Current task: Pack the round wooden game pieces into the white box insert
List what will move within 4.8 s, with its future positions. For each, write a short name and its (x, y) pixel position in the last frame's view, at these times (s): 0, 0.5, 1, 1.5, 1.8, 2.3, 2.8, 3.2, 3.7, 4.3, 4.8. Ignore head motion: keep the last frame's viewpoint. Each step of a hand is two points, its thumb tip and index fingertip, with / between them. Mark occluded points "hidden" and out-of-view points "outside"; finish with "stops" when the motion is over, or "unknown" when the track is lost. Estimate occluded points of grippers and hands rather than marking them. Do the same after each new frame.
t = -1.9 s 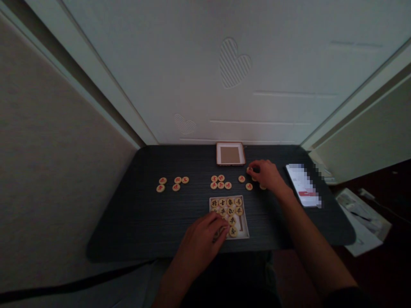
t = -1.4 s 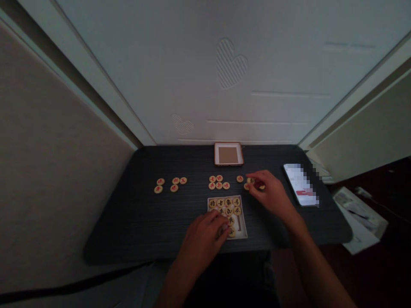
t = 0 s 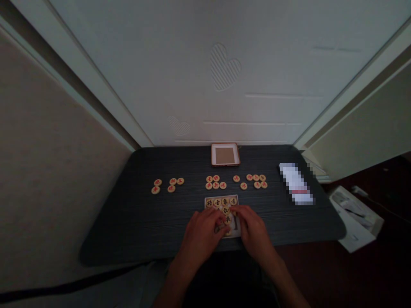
round wooden piece with black character: (233, 210) (235, 210) (238, 213) (234, 216) (234, 215) (233, 217) (235, 220) (235, 219) (234, 218) (227, 211) (231, 213)
left hand: (226, 228)/(225, 225) (223, 228)/(229, 225) (218, 218)/(222, 212) (232, 221)/(234, 214) (231, 216)/(234, 212) (232, 218)/(235, 214) (232, 217)/(236, 217) (234, 218)/(236, 216) (234, 216)/(234, 216) (227, 213)/(229, 209) (232, 216)/(234, 213)
right hand: (241, 218)/(229, 210) (240, 215)/(231, 209) (238, 216)/(236, 211) (236, 221)/(232, 214) (239, 221)/(235, 214) (238, 225)/(233, 215) (235, 227)/(232, 216) (236, 226)/(232, 214) (240, 227)/(235, 216) (247, 219)/(244, 226) (246, 216)/(245, 216)

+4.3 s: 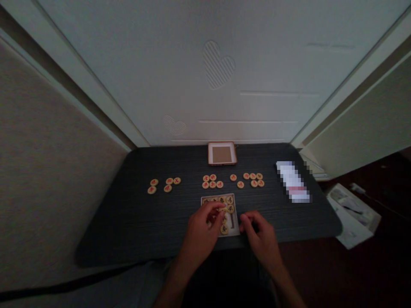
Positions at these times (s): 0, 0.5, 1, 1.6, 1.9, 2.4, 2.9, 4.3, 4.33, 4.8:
round wooden piece with black character: (223, 210) (228, 212) (233, 216) (233, 215) (232, 215) (232, 218) (231, 217) hidden hidden hidden
left hand: (223, 212)/(226, 208) (228, 215)/(231, 212) (232, 218)/(232, 219) (232, 219)/(232, 219) (232, 218)/(233, 217) (233, 221)/(234, 216) (232, 222)/(233, 215) (211, 223)/(217, 207) stops
right hand: (243, 217)/(241, 225) (243, 215)/(242, 215) (242, 215)/(242, 216) (241, 215)/(241, 216) (242, 215)/(241, 217) (242, 215)/(240, 217) (242, 215)/(240, 217) (225, 214)/(218, 211) (225, 214)/(219, 211) (229, 214)/(225, 210)

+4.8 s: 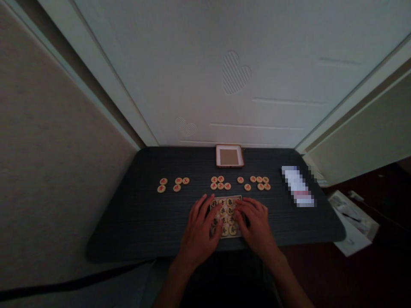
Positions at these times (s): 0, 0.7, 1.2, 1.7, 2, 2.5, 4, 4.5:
round wooden piece with black character: (266, 180) (266, 180) (266, 180) (269, 180) (270, 181) (275, 185) (243, 222) (245, 222)
left hand: (219, 222)/(224, 207) (214, 220)/(219, 205) (212, 218)/(218, 205) (210, 217)/(216, 205) (209, 216)/(216, 206) (210, 216)/(216, 205) (243, 222)/(245, 220) (242, 225)/(247, 223)
right hand: (238, 214)/(234, 211) (247, 214)/(243, 209) (273, 189)/(270, 181) (277, 188)/(268, 179) (273, 187)/(268, 180) (274, 187)/(273, 182) (247, 233)/(244, 219) (247, 226)/(243, 219)

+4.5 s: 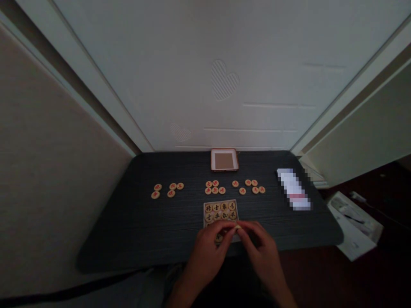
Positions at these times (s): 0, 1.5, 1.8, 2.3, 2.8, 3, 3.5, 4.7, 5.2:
left hand: (235, 231)/(239, 228) (236, 234)/(240, 235) (237, 235)/(241, 235) (236, 233)/(237, 235) (236, 234)/(236, 232) (234, 232)/(235, 233) (233, 228)/(233, 231) (208, 232)/(210, 224) (212, 225)/(212, 209)
right hand: (240, 231)/(236, 225) (243, 232)/(238, 227) (244, 232)/(238, 227) (243, 234)/(239, 226) (243, 233)/(239, 226) (243, 232)/(239, 226) (243, 232)/(240, 226) (238, 235)/(232, 232) (233, 223)/(229, 210)

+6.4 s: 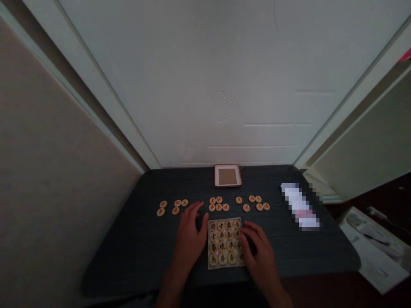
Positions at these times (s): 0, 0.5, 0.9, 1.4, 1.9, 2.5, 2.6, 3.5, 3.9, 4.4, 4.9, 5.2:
round wooden piece with red character: (219, 199) (219, 199) (221, 195) (223, 193) (221, 216) (211, 220) (211, 220) (213, 225) stops
left hand: (204, 214)/(204, 203) (219, 196)/(218, 196) (222, 194)/(219, 195) (226, 195)/(224, 191) (225, 221)/(223, 215) (211, 221)/(211, 218) (210, 221)/(211, 217) (215, 225)/(215, 226) stops

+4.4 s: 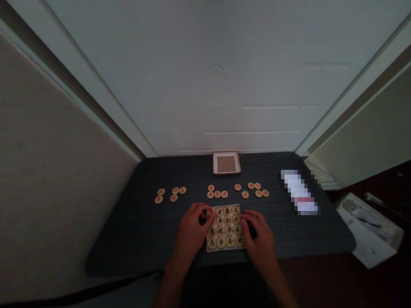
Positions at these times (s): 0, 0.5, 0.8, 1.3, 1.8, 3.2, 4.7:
round wooden piece with red character: (183, 190) (183, 190) (183, 190) (183, 190) (183, 190) (183, 190) (206, 203)
left hand: (213, 214)/(213, 212) (212, 214)/(213, 211) (212, 214)/(213, 211) (211, 215)/(213, 211) (210, 216)/(213, 211) (196, 206)/(198, 201) (208, 205)/(206, 199)

